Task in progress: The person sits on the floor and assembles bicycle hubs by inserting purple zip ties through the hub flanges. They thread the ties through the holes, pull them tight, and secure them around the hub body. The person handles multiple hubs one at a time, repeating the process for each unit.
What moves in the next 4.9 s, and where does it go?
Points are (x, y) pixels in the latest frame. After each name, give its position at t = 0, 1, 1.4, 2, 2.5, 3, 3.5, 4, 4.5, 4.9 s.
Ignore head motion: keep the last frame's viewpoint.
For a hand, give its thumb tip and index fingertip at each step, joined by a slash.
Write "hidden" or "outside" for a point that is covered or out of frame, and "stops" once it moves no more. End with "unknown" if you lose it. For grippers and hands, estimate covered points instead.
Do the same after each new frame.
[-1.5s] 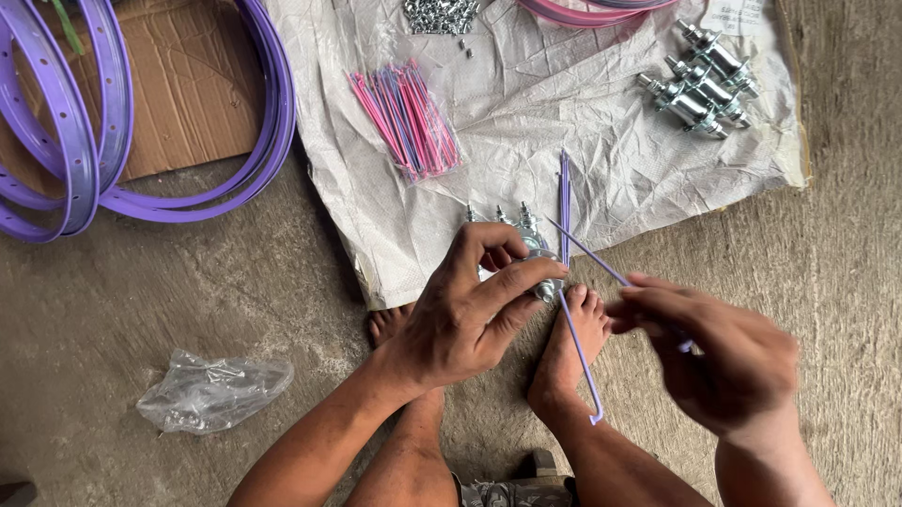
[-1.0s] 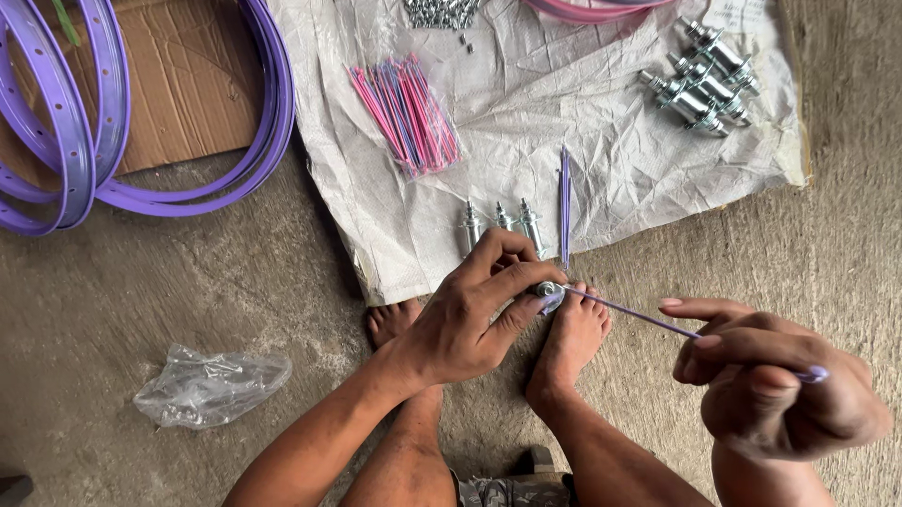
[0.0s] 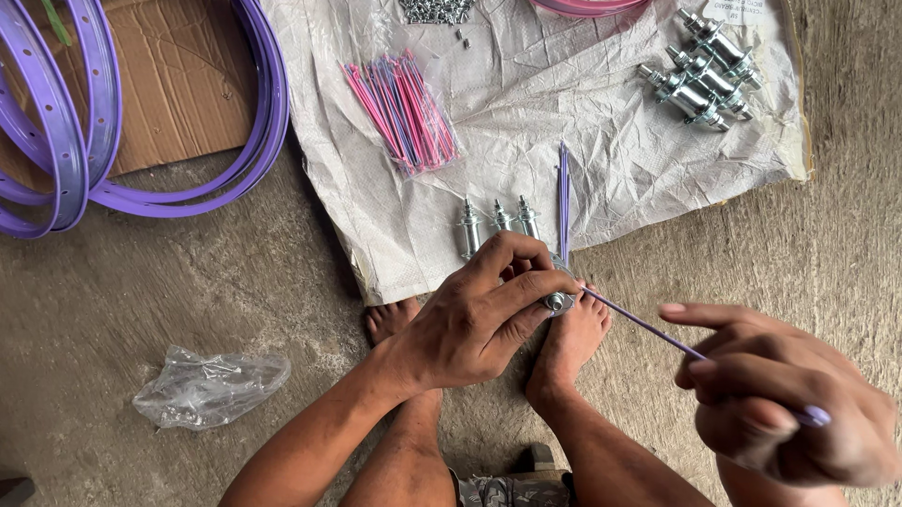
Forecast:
silver bicycle hub: (555, 293) (541, 276) (545, 282) (485, 227) (504, 233) (506, 241) (509, 250) (508, 254) (517, 260) (521, 261)
purple spoke: hidden hidden hidden hidden (563, 194) (609, 231) (601, 255) (619, 301) (616, 304) (604, 313)
left hand: (555, 315)/(567, 287) (532, 288)/(553, 268) (555, 316)/(559, 263) (490, 255)/(489, 222) (508, 262)/(503, 226) (511, 269)/(512, 237) (507, 272)/(516, 243) (494, 265)/(512, 245) (503, 272)/(523, 251) (518, 281)/(528, 258)
right hand: (783, 422)/(739, 369) (561, 336)/(542, 229) (528, 282)/(520, 249) (560, 219)/(569, 193) (551, 219)/(576, 216) (619, 226)/(616, 221) (604, 271)/(621, 235) (601, 303)/(585, 295) (596, 299)/(583, 296) (580, 304)/(574, 299)

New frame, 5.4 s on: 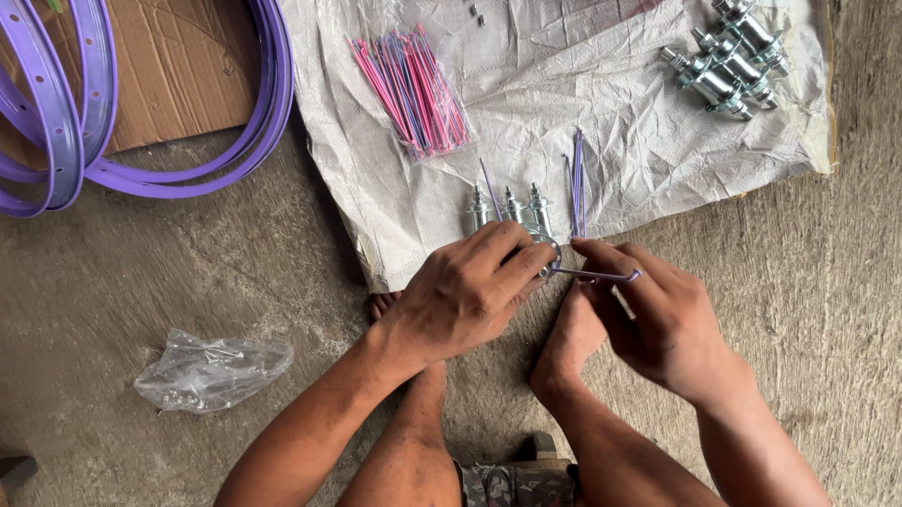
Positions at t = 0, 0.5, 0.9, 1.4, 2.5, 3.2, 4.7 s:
silver bicycle hub: (541, 255) (538, 254) (527, 240) (523, 230) (533, 260) (554, 267) (520, 254)
purple spoke: hidden hidden (578, 185) (600, 228) (574, 277) hidden hidden
left hand: (529, 276)/(546, 245) (527, 270)/(541, 243) (507, 259)/(536, 245) (495, 249)/(527, 236) (520, 269)/(540, 250) (542, 278)/(561, 259) (515, 267)/(528, 244)
right hand: (582, 291)/(580, 247) (574, 278)/(579, 254) (563, 218)/(586, 214) (606, 264)/(606, 229) (562, 289)/(564, 266) (543, 292)/(540, 241) (608, 256)/(613, 222)

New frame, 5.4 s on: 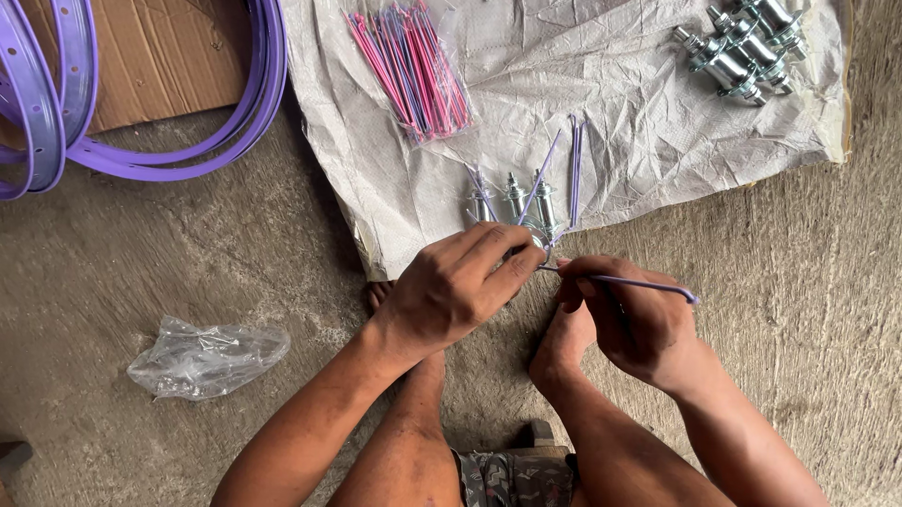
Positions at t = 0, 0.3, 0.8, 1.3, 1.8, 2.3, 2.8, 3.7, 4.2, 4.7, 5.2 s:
silver bicycle hub: (530, 248) (534, 251) (540, 252) (533, 245) (514, 233) (510, 234) (510, 234) (524, 249) (533, 263) (545, 271) (562, 280)
purple spoke: (617, 280) (596, 279) (570, 291) hidden hidden hidden hidden hidden hidden hidden hidden
left hand: (525, 261)/(534, 246) (528, 266)/(537, 250) (539, 271)/(540, 243) (527, 264)/(529, 243) (512, 271)/(521, 255) (508, 251)/(520, 242) (510, 253)/(526, 243) (525, 262)/(539, 230) (544, 291)/(556, 250) (475, 255)/(472, 217) (503, 268)/(510, 249)
right hand: (583, 281)/(569, 265) (567, 297)/(561, 275) (565, 296)/(558, 260) (600, 243)/(598, 219) (566, 179)/(584, 186) (570, 191)/(583, 192) (573, 205)/(577, 194) (539, 280)/(545, 242) (527, 292)/(531, 256) (549, 292)/(544, 265) (574, 306)/(571, 281)

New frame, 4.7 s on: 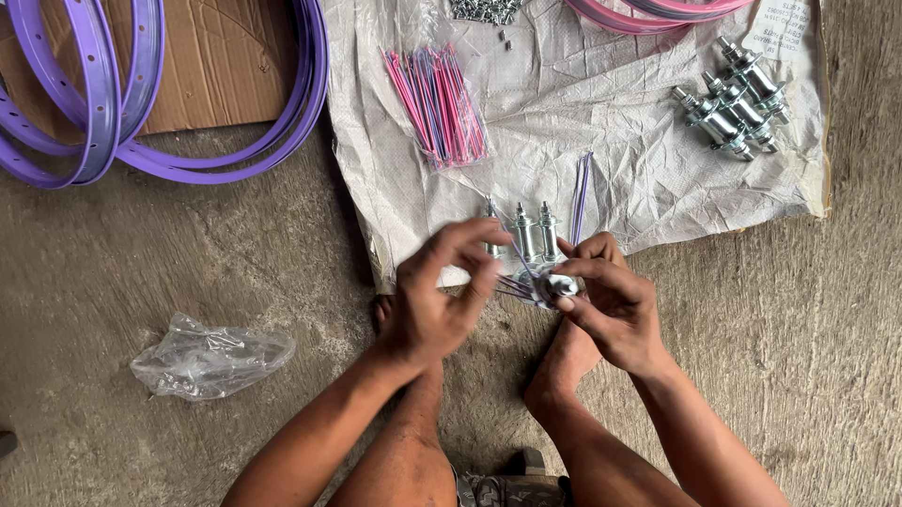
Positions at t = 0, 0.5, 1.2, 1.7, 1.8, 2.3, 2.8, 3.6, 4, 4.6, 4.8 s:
silver bicycle hub: (554, 284) (569, 294) (563, 286) (552, 282) (552, 285) (534, 303) (543, 282) (561, 272) (560, 264) (548, 248) (549, 252)
left hand: (495, 263)/(495, 229) (515, 281)/(523, 263) (537, 299)/(538, 281) (527, 280)/(523, 283) (523, 290)/(520, 286) (558, 269)/(559, 255) (477, 232)/(483, 198) (561, 304)/(560, 260) (564, 281)/(560, 257) (556, 265)/(539, 256) (552, 262)/(531, 256)
right hand: (557, 304)/(553, 279) (579, 318)/(577, 295) (571, 306)/(566, 283) (548, 299)/(549, 271) (548, 303)/(547, 275) (539, 316)/(528, 288) (554, 287)/(546, 266) (573, 302)/(565, 268) (567, 301)/(567, 253) (562, 280)/(570, 256) (557, 283)/(572, 261)

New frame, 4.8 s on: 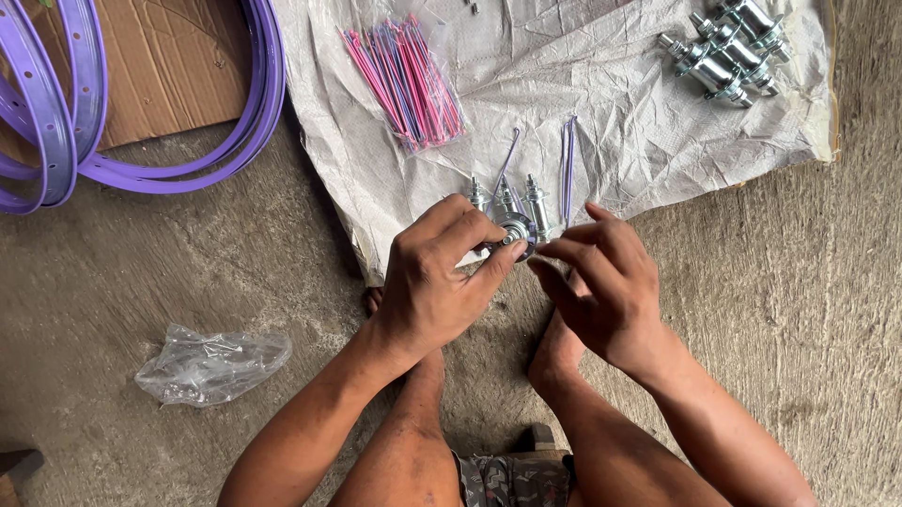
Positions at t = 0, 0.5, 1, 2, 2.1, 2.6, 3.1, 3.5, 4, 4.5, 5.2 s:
silver bicycle hub: (514, 237) (512, 239) (511, 236) (504, 239) (506, 239) (506, 244) (510, 242) (515, 244) (512, 238) (497, 224) (489, 200)
left hand: (519, 247)/(496, 242) (516, 244)/(491, 242) (513, 241)/(488, 241) (512, 254)/(492, 247) (513, 254)/(495, 248) (516, 259)/(495, 254) (519, 256)/(501, 248) (523, 260)/(509, 244) (513, 249)/(496, 244) (494, 225)/(476, 220) (483, 192)/(458, 198)
right hand: (530, 267)/(541, 244) (534, 264)/(538, 237) (514, 271)/(525, 251) (522, 264)/(529, 238) (523, 264)/(530, 241) (533, 269)/(542, 249) (531, 263)/(538, 251) (534, 267)/(550, 252) (533, 257)/(535, 229) (501, 274)/(520, 249) (490, 235)/(508, 227)

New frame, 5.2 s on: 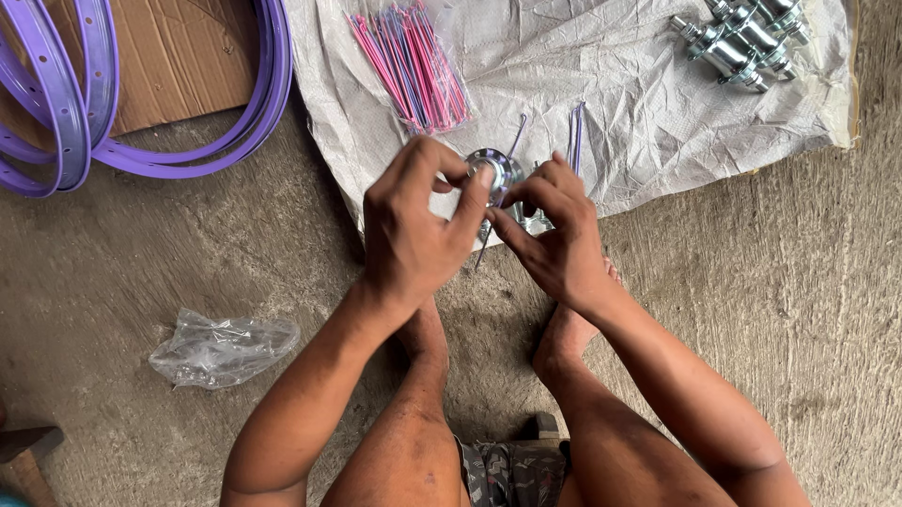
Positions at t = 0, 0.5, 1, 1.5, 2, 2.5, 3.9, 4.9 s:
silver bicycle hub: (489, 179) (493, 180) (470, 208) (494, 246) (518, 244) (528, 265) (494, 246) (532, 246)
purple spoke: (486, 237) (533, 193) (517, 238) (512, 272) (532, 238) (726, 176) (574, 153) (574, 153)
purple spoke: hidden hidden hidden hidden hidden hidden (524, 263) (555, 260)
left hand: (483, 171)/(459, 177) (487, 188)/(469, 179) (474, 208)/(467, 184) (479, 224)/(477, 207) (525, 242)/(521, 229) (535, 249)/(541, 244) (496, 227)/(514, 222) (532, 260)/(542, 239)
right hand: (492, 217)/(510, 208) (542, 209)/(543, 202) (534, 254)/(526, 245) (507, 284)/(517, 281) (535, 261)/(540, 238) (873, 144)/(800, 165) (529, 269)/(532, 259) (545, 275)/(554, 262)

